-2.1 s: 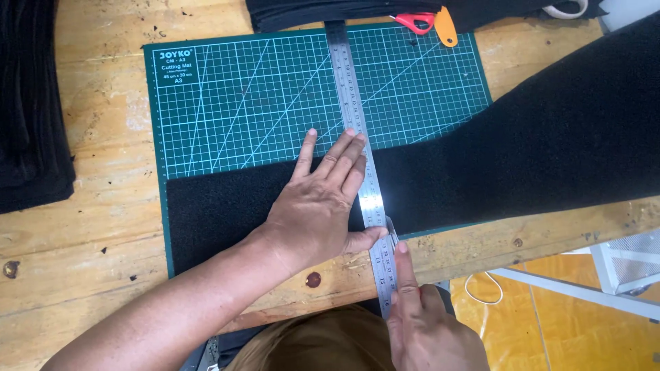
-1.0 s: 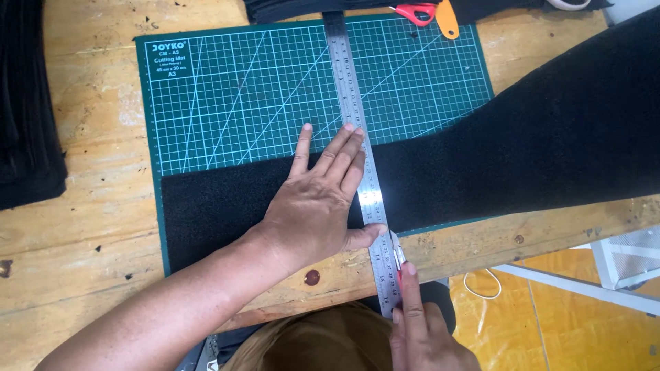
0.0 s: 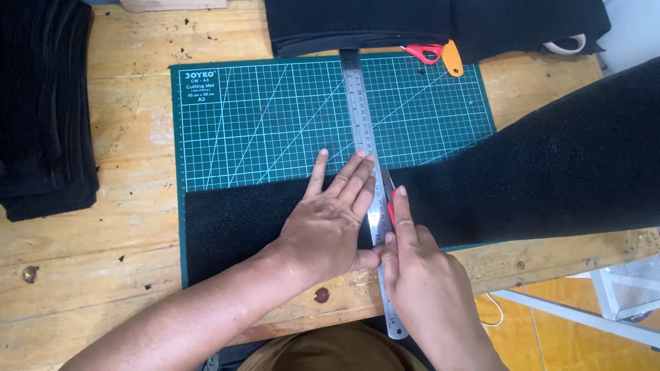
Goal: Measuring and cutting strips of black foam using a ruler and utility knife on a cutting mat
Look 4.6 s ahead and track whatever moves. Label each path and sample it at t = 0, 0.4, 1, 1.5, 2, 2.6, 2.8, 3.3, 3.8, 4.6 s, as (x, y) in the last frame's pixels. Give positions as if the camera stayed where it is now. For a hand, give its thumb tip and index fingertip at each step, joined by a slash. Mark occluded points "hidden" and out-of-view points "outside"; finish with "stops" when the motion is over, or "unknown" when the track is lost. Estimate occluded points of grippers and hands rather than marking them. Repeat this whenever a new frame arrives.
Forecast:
red utility knife: (394, 213) (393, 214) (401, 247) (394, 213) (393, 215) (399, 246) (404, 264) (432, 214) (413, 216) (391, 215)
right hand: (387, 245)/(400, 193) (384, 256)/(398, 197) (399, 289)/(409, 233) (391, 243)/(401, 189) (391, 251)/(398, 193) (396, 288)/(406, 232) (405, 302)/(412, 248) (415, 254)/(441, 199) (408, 253)/(426, 198) (388, 248)/(398, 193)

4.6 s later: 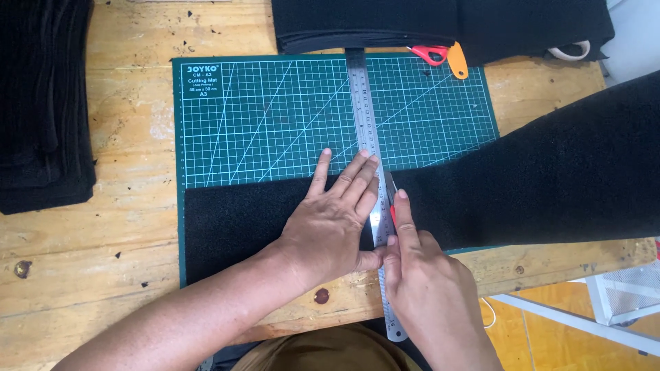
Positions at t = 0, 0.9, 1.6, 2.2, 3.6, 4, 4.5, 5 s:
red utility knife: (395, 215) (441, 234) (443, 178) (501, 190) stops
steel ruler: (378, 195) (380, 197) (384, 203) (390, 211) (427, 207) stops
short black foam strip: hidden (267, 226) (267, 226) (279, 230) (337, 82) outside outside outside
black foam roll: (567, 175) (567, 175) (615, 160) outside stops
left hand: (394, 256)/(378, 174) (395, 253)/(379, 172) (392, 243)/(372, 171) (355, 218)/(341, 182) (253, 74)/(238, 52) outside (318, 42)/outside (394, 206)/(396, 180)
right hand: (391, 248)/(402, 194) (422, 271)/(442, 212) (427, 196)/(446, 160) (395, 220)/(394, 182) (442, 75)/(454, 66) outside (363, 86)/(388, 30) (448, 288)/(463, 251)

